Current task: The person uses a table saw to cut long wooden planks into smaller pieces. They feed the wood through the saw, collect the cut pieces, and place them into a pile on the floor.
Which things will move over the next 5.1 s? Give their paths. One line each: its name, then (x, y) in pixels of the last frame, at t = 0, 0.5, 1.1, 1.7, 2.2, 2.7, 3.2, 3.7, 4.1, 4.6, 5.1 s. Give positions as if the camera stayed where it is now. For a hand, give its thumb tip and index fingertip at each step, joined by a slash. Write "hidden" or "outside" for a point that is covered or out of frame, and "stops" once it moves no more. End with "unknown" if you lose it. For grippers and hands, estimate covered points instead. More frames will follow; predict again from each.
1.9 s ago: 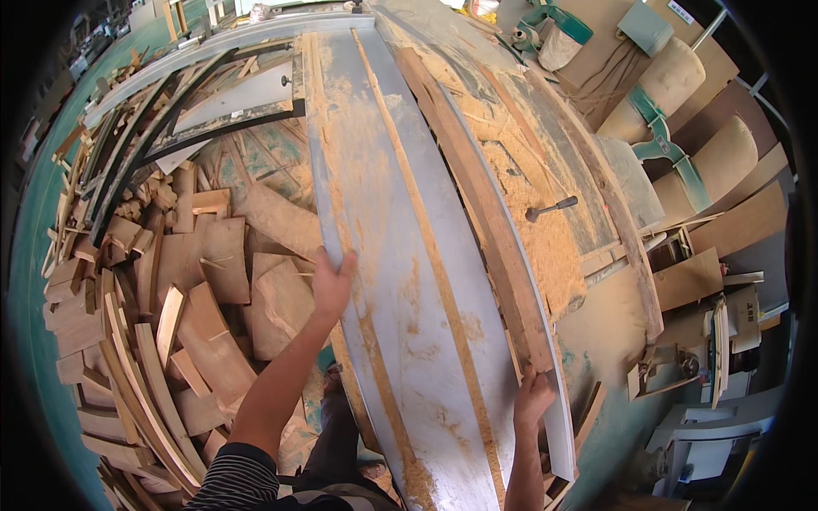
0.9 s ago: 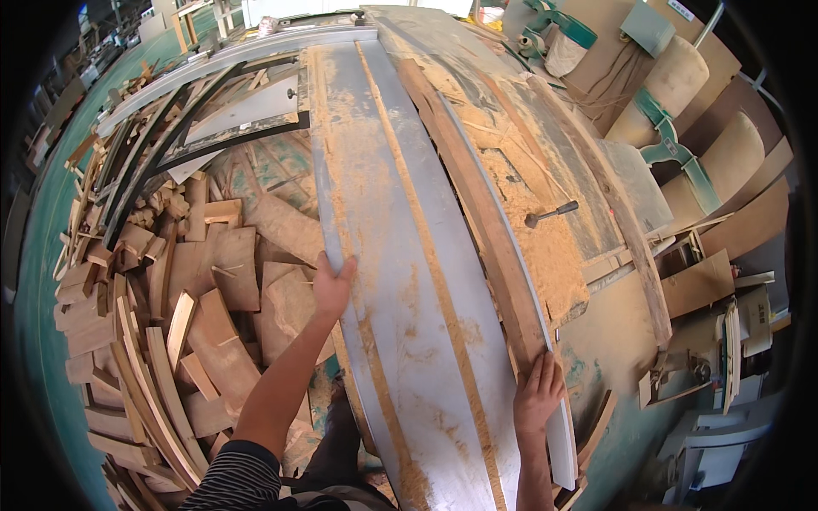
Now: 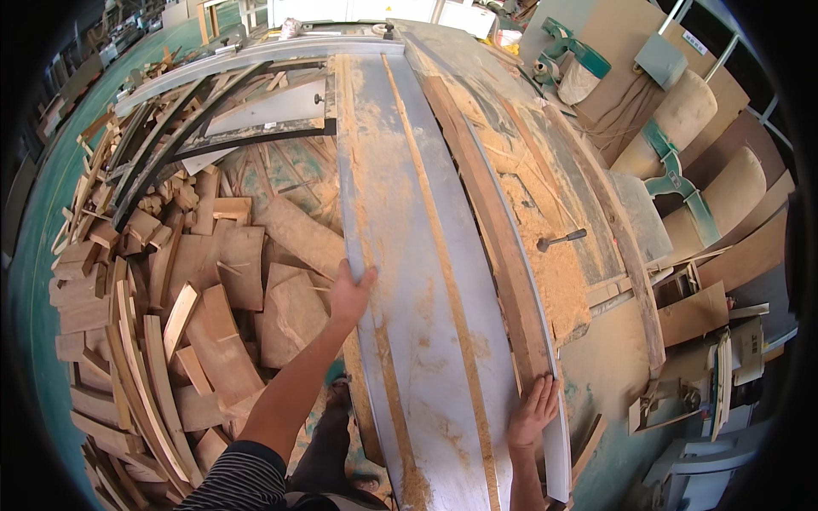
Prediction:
long wooden plank: (500, 230) (500, 229) (495, 230) (493, 229) (494, 227) (494, 224) (493, 227) (488, 235) (516, 291) stops
metal sliding saw table: (419, 271) (417, 270) (409, 264) (404, 262) (402, 257) (401, 251) (400, 249) (424, 336) stops
left hand: (375, 271)/(354, 265) (372, 267)/(354, 265) (369, 255)/(356, 253) (367, 245)/(354, 243) (365, 233)/(351, 231) (363, 217)/(349, 218) (357, 204)/(341, 202) (476, 256)/(473, 221) (535, 354)/(542, 325) (518, 360)/(520, 338) (481, 299)/(476, 287)
right hand: (530, 391)/(544, 377) (530, 394)/(542, 378) (532, 393)/(542, 377) (536, 387)/(540, 372) (528, 384)/(539, 366) (530, 380)/(539, 361) (533, 376)/(535, 360) (520, 348)/(537, 335) (478, 459)/(480, 465) (475, 463)/(478, 470) (520, 404)/(512, 413)

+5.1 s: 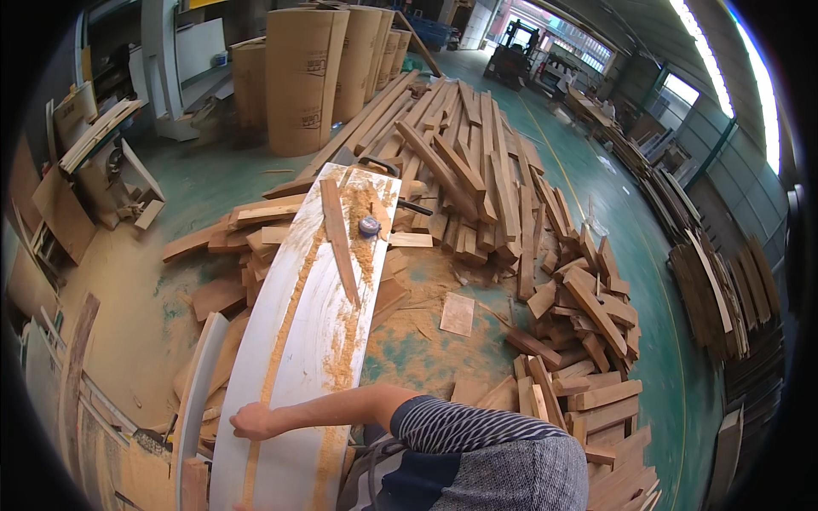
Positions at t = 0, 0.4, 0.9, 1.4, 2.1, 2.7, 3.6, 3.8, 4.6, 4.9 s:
long wooden plank: (194, 485) (197, 493) (195, 495) (198, 495) outside outside outside stops
left hand: (227, 499)/(227, 507) (197, 496)/(206, 505) (189, 495)/(207, 508) (189, 491)/(206, 502) (200, 499)/(208, 509) (193, 500)/(202, 510) (195, 509)/outside (194, 510)/outside outside outside
right hand: (239, 433)/(246, 426) (207, 469)/(217, 463) (201, 473)/(213, 469) (204, 474)/(212, 467) (212, 461)/(219, 453) (200, 463)/(209, 453) (201, 470)/(209, 461) (201, 474)/(209, 464) (200, 482)/(207, 471) (200, 483)/(207, 472)

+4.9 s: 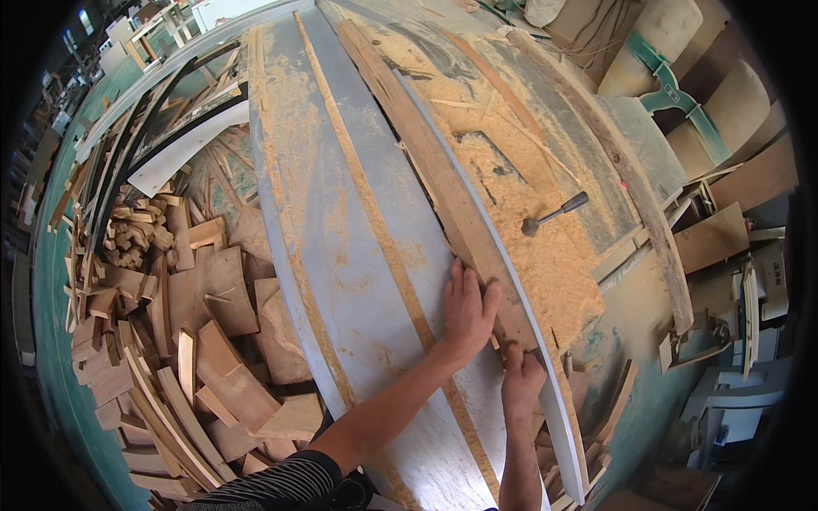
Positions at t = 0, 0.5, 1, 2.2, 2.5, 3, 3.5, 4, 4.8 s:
long wooden plank: (441, 179) (439, 173) (436, 168) (423, 146) (430, 146) (425, 139) (420, 132) (415, 123) (406, 110)
metal sliding saw table: (359, 238) (359, 238) (359, 238) (359, 238) (359, 238) (367, 222) stops
left hand: (498, 286)/(474, 270) (495, 278)/(469, 260) (490, 268)/(465, 252) (476, 241)/(454, 228) (317, 233)/(286, 213) (297, 223)/(277, 217) (299, 225)/(279, 217) stops
right hand: (514, 347)/(511, 360) (512, 338)/(509, 355) (508, 330)/(504, 346) (500, 307)/(501, 327) (501, 301)/(500, 324) (497, 290)/(496, 313) (492, 277)/(489, 300) (487, 263)/(485, 288) (479, 245)/(479, 267)

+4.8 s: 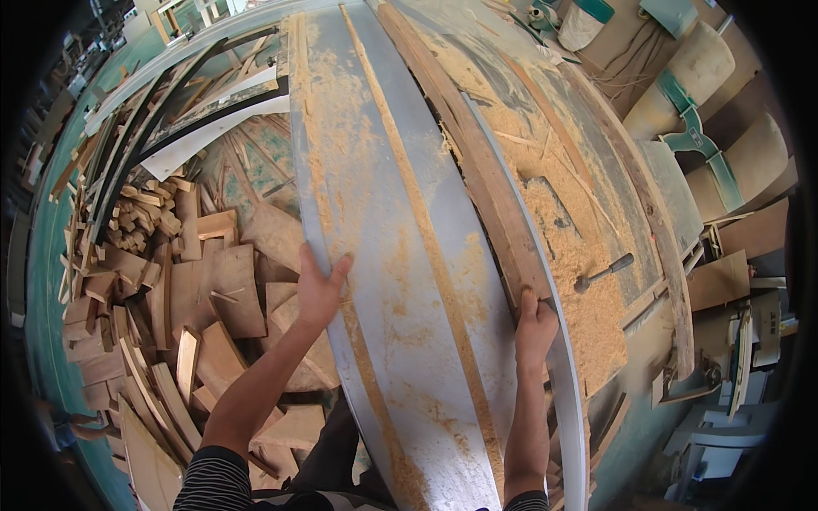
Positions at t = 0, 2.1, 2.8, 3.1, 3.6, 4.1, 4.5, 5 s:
long wooden plank: (472, 141) (460, 127) (462, 123) (458, 122) (464, 142) stops
metal sliding saw table: (401, 240) (395, 234) (401, 232) (399, 230) (412, 269) (406, 277) (405, 275) (404, 271)
left hand: (348, 259)/(319, 244) (346, 253)/(322, 240) (345, 251)/(314, 234) (345, 251)/(313, 232) (358, 290)/(326, 270) (356, 300)/(322, 279) (357, 298)/(323, 279) (356, 291)/(322, 272)
right hand: (528, 293)/(522, 313) (516, 253)/(512, 277) (513, 244)/(509, 268) (529, 264)/(535, 260) (525, 249)/(520, 213) (524, 238)/(519, 200) (521, 233)/(516, 192) (520, 220)/(512, 183)

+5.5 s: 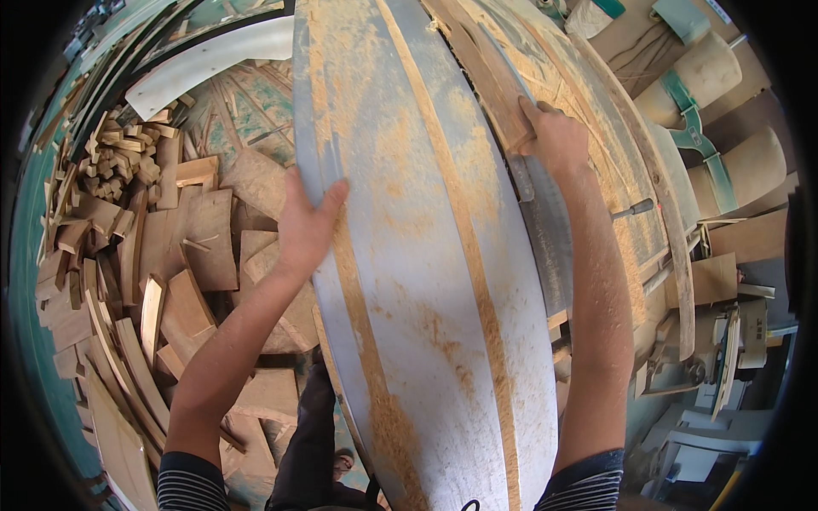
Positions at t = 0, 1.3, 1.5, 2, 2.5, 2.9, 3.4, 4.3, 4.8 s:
long wooden plank: (478, 61) (476, 56) (476, 54) (475, 49) (473, 43) (470, 36) (467, 33) outside outside
metal sliding saw table: (403, 174) (394, 140) (394, 136) (392, 125) (392, 115) (390, 113) (389, 105) (382, 96) (383, 119)
left hand: (343, 183)/(305, 166) (334, 143)/(305, 131) (335, 136)/(308, 127) (334, 124)/(302, 117) (337, 113)/(301, 107) (329, 111)/(293, 106) (329, 101)/(291, 97) (324, 103)/(298, 101) (320, 118)/(290, 117)
right hand: (530, 143)/(528, 101) (519, 127)/(518, 82) (519, 123)/(517, 79) (518, 117)/(512, 74) (516, 111)/(509, 71) (514, 115)/(507, 72) (512, 111)/(503, 68) (478, 47)/(468, 20) (483, 27)/(481, 23)

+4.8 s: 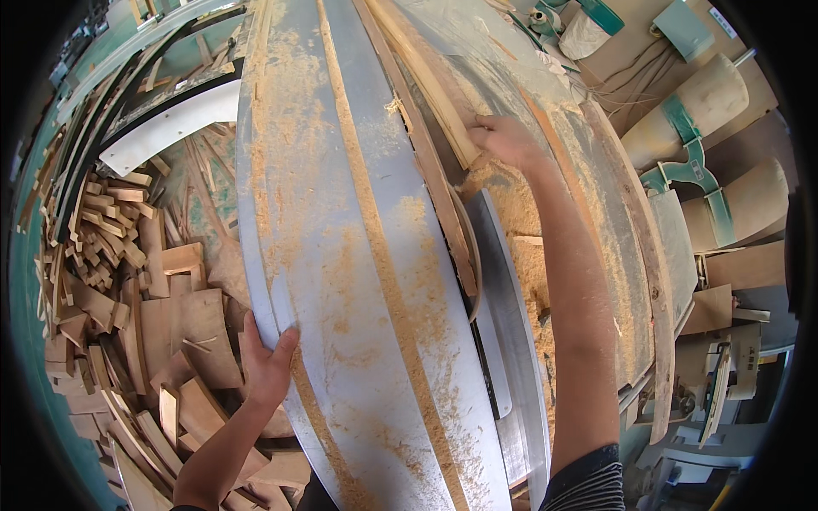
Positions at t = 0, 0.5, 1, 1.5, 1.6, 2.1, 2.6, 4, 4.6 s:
long wooden plank: (428, 77) (482, 64) (537, 399) (416, 483) (394, 508) outside outside hidden hidden
metal sliding saw table: (360, 300) (367, 295) (375, 299) (348, 369) (348, 369) (348, 369) (348, 369) hidden hidden
thin wooden offcut strip: (422, 147) (422, 147) (422, 147) (422, 147) (226, 113) (128, 342) (128, 342) (128, 342) hidden
left hand: (293, 330)/(261, 308) (297, 329)/(261, 306) (314, 320)/(291, 293) (420, 410)/(438, 399) (397, 458)/(414, 441) outside outside outside outside
right hand: (480, 143)/(477, 130) (578, 160)/(574, 150) outside outside outside outside outside unknown

